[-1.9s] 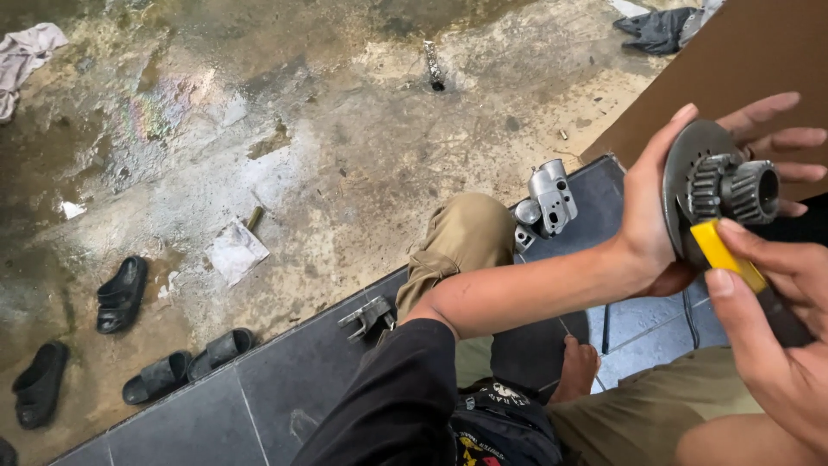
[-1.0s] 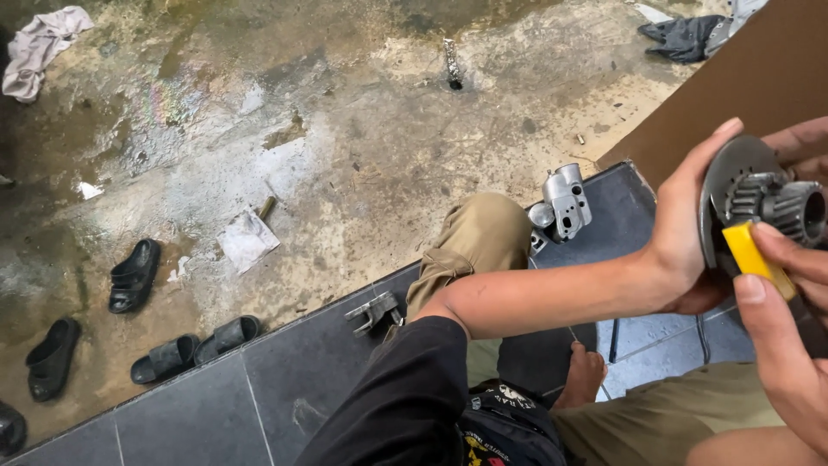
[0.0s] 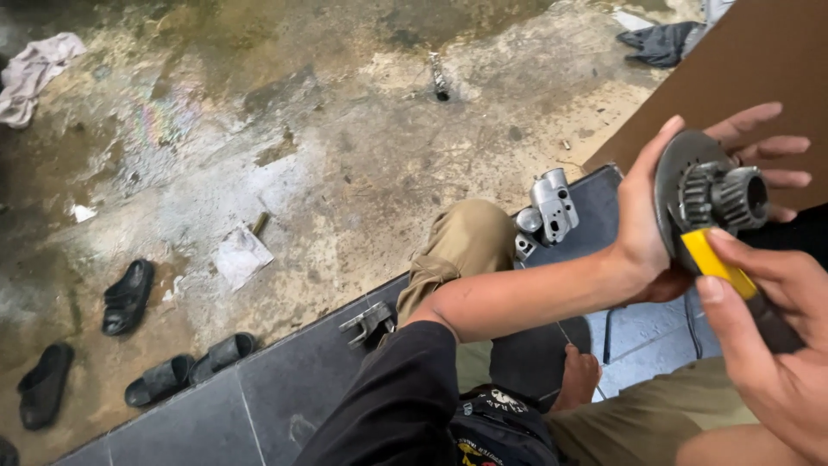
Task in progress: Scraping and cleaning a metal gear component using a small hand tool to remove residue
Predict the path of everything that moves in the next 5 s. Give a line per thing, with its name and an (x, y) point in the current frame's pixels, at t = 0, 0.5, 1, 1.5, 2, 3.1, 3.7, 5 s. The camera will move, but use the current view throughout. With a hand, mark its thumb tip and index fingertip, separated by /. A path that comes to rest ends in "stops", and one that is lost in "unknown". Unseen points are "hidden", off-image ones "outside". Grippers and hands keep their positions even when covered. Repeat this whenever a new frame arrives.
yellow and black utility knife: (737, 285) (738, 291) (729, 277) (742, 291) (733, 283) (739, 289) (744, 295) (749, 302)
right hand: (706, 285)/(716, 245) (708, 291)/(708, 246) (701, 276)/(711, 231) (711, 295)/(720, 252) (704, 288)/(718, 246) (708, 289)/(720, 251) (712, 300)/(724, 257) (715, 308)/(724, 257)

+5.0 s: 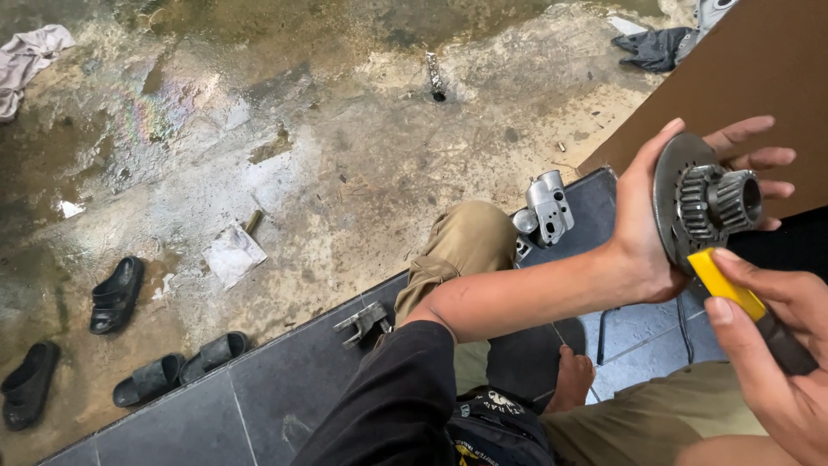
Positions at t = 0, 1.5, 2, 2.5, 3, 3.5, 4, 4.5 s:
metal gear with round plate: (701, 203) (713, 213) (715, 218) (711, 214) (721, 221) (711, 226) stops
yellow and black utility knife: (747, 306) (752, 305) (754, 308) (752, 311) (755, 314) (752, 324) (742, 317) (736, 314)
left hand: (682, 123)/(775, 125) (697, 134)/(789, 142) (697, 138)/(787, 149) (692, 134)/(782, 141) (705, 137)/(802, 149) (690, 147)/(787, 155) stops
right hand: (713, 310)/(723, 260) (724, 305)/(732, 256) (724, 308)/(732, 259) (722, 314)/(729, 263) (727, 316)/(734, 265) (721, 327)/(730, 276) (712, 321)/(722, 271) (705, 320)/(717, 270)

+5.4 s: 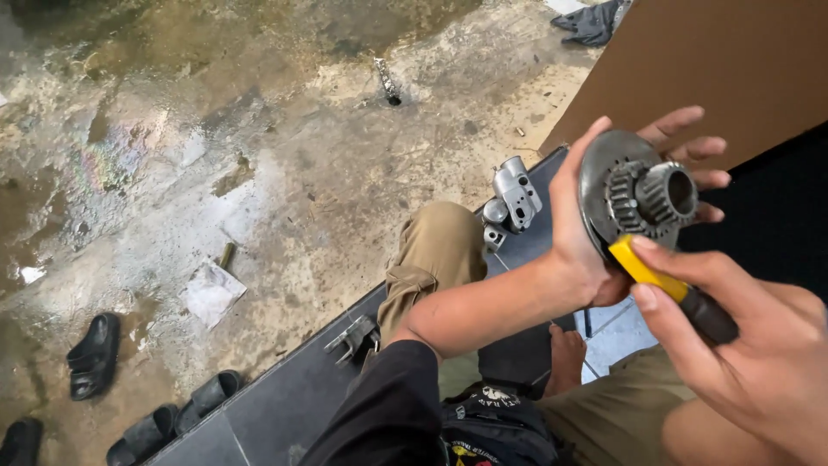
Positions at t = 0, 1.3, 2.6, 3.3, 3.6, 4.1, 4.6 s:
yellow and black utility knife: (670, 287) (689, 309) (689, 300) (680, 289) (683, 290) stops
left hand: (607, 118)/(703, 115) (587, 120)/(688, 86) (591, 120)/(684, 94) (607, 116)/(700, 100) (614, 116)/(713, 108) (608, 108)/(706, 97) (619, 112)/(714, 106)
right hand: (646, 290)/(649, 245) (657, 318)/(664, 268) (658, 306)/(667, 260) (651, 297)/(654, 251) (654, 296)/(660, 245) (653, 307)/(657, 258) (657, 298)/(661, 254)

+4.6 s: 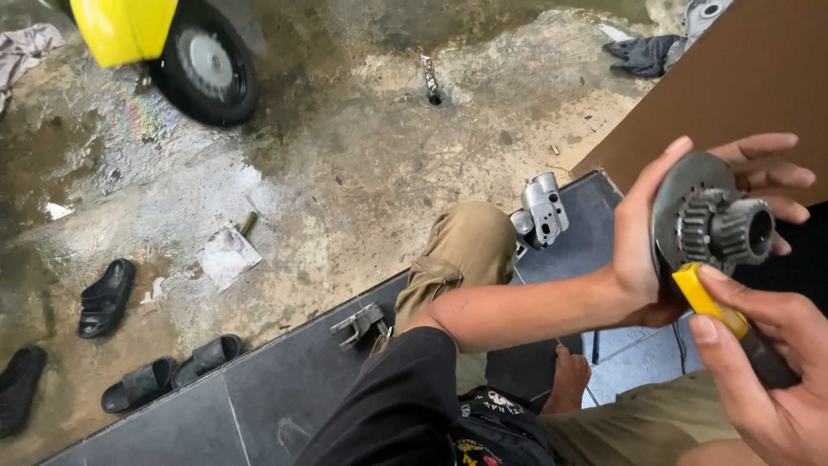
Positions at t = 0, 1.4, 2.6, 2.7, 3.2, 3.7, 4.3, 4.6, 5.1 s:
metal gear with round plate: (705, 224) (706, 226) (715, 232) (714, 229) (709, 228) (679, 215) (676, 214) (674, 210) (677, 219)
yellow and black utility knife: (732, 322) (728, 315) (731, 323) (734, 327) (730, 322) (722, 336) (730, 337) (729, 335) (716, 324)
left hand: (689, 138)/(795, 143) (693, 142)/(781, 152) (706, 149)/(786, 164) (704, 146)/(787, 160) (698, 149)/(792, 162) (668, 134)/(765, 140) (669, 129)/(764, 139) (663, 126)/(762, 134) (653, 134)/(763, 130)
right hand: (699, 325)/(710, 283) (701, 316)/(711, 270) (702, 325)/(712, 276) (705, 328)/(711, 275) (698, 323)/(705, 280) (689, 343)/(695, 297) (700, 336)/(701, 295) (697, 336)/(701, 301) (681, 333)/(691, 289)

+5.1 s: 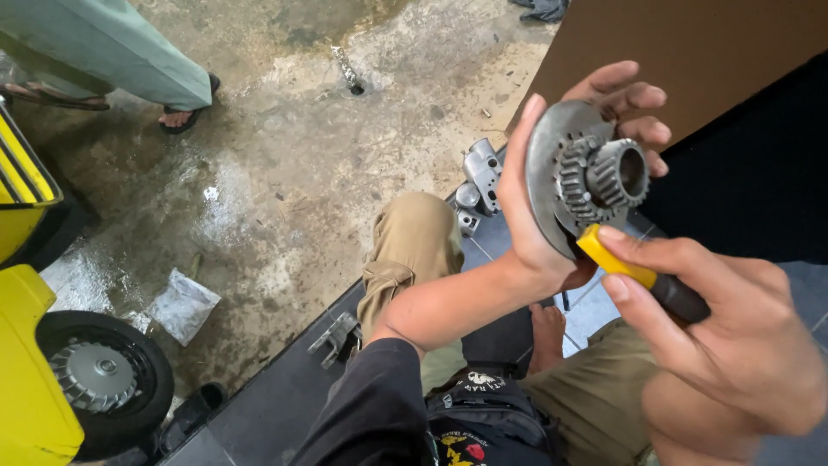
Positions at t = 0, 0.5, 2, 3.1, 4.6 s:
metal gear with round plate: (582, 179) (567, 170) (565, 168) (587, 173) (578, 179)
left hand: (540, 98)/(636, 74) (515, 106)/(601, 66) (520, 96)/(595, 78) (548, 97)/(628, 90) (530, 106)/(615, 86)
right hand: (612, 288)/(612, 243) (613, 291)/(609, 243) (615, 268)/(612, 230) (608, 269)/(607, 229) (615, 286)/(610, 242)

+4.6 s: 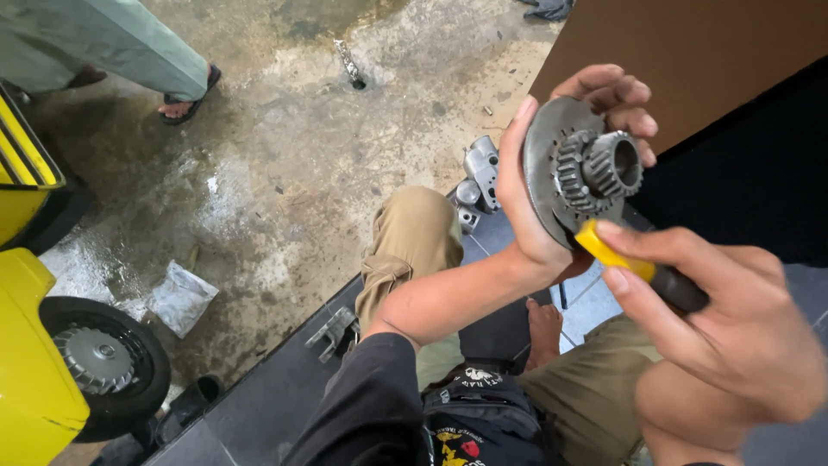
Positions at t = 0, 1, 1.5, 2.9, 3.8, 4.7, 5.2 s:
metal gear with round plate: (578, 172) (584, 175) (592, 178) (581, 189) (582, 186) (590, 199) (579, 197)
yellow and black utility knife: (640, 265) (632, 279) (636, 264) (646, 299) (652, 279) (644, 275) (634, 285)
left hand: (532, 98)/(617, 79) (548, 101)/(626, 92) (559, 104)/(639, 97) (524, 122)/(619, 94) (528, 119)/(616, 95) (534, 136)/(621, 115) (522, 139)/(604, 110)
right hand: (612, 280)/(608, 236) (604, 301)/(601, 243) (610, 277)/(610, 230) (613, 309)/(614, 261) (624, 291)/(622, 251) (619, 296)/(616, 247) (606, 304)/(609, 254)

